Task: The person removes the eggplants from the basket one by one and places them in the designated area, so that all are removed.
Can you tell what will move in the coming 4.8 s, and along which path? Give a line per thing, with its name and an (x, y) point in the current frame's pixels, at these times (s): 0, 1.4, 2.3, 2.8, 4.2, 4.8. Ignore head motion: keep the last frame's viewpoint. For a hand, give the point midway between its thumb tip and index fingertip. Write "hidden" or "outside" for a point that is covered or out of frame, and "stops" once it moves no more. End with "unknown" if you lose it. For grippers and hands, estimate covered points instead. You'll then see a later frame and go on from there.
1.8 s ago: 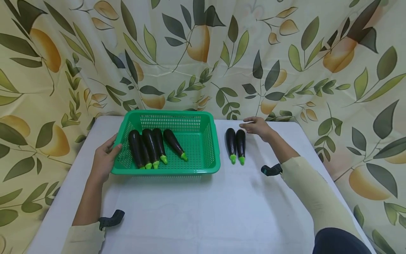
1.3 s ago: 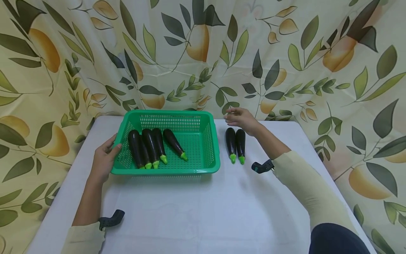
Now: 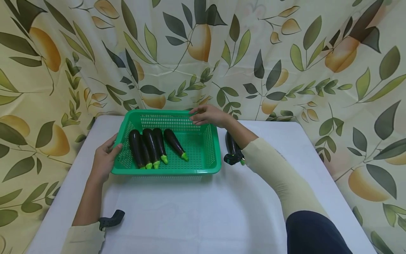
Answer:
dark purple eggplant with green stem: (175, 144) (175, 144) (175, 144) (174, 145) (178, 134) (192, 129)
right hand: (199, 116) (181, 129) (178, 135) (178, 136) (181, 123) (197, 116)

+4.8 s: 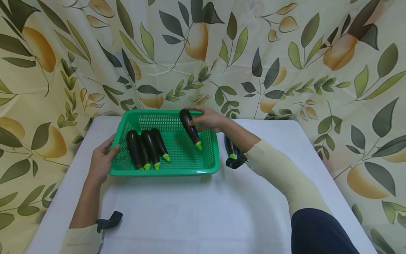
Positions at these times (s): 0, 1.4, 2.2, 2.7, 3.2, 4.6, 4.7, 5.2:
dark purple eggplant with green stem: (190, 128) (236, 127) (248, 135) (252, 141) (251, 145) stops
right hand: (195, 115) (242, 114) (255, 123) (260, 129) (259, 134) stops

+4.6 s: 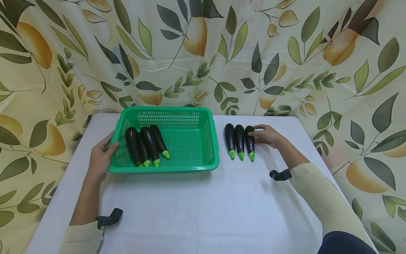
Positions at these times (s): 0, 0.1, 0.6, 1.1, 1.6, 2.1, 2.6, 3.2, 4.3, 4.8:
right hand: (258, 131) (259, 131) (258, 132) (258, 131) (261, 120) (250, 114) (237, 111) (218, 108) (190, 111) (184, 113)

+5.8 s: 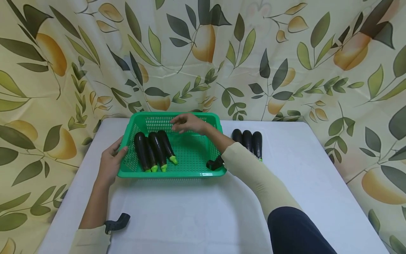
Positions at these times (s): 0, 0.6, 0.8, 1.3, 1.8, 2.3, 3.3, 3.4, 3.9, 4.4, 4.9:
dark purple eggplant with green stem: (157, 150) (157, 150) (158, 151) (159, 151) (160, 150) (161, 150) (175, 143) (178, 142) (187, 138) (199, 132) (213, 125)
dark purple eggplant with green stem: (167, 146) (168, 147) (171, 145) (172, 144) (175, 141) stops
right hand: (180, 125) (170, 132) (165, 133) (163, 137) (164, 137) (166, 138) (179, 129) (181, 128) (190, 123) (205, 117) (220, 111)

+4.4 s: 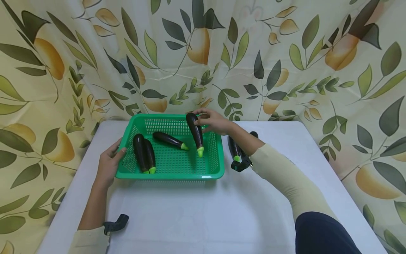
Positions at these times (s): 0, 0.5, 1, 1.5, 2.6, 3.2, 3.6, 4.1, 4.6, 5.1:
dark purple eggplant with green stem: (195, 133) (210, 126) (227, 122) (237, 127) (260, 135) (264, 142) (262, 146) (259, 147) (255, 145) (255, 145)
right hand: (201, 118) (216, 111) (234, 109) (245, 112) (269, 121) (274, 129) (272, 133) (274, 135) (274, 128) (266, 124)

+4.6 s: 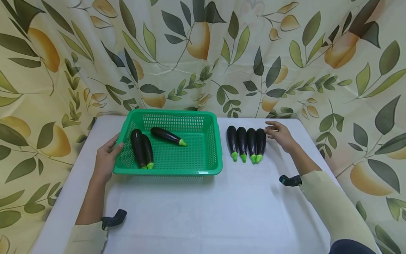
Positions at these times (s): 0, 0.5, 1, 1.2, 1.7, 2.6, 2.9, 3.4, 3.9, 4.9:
right hand: (272, 126) (264, 121) (252, 119) (246, 117) (230, 114) (198, 115) (192, 116) (186, 117) (179, 123) (179, 135)

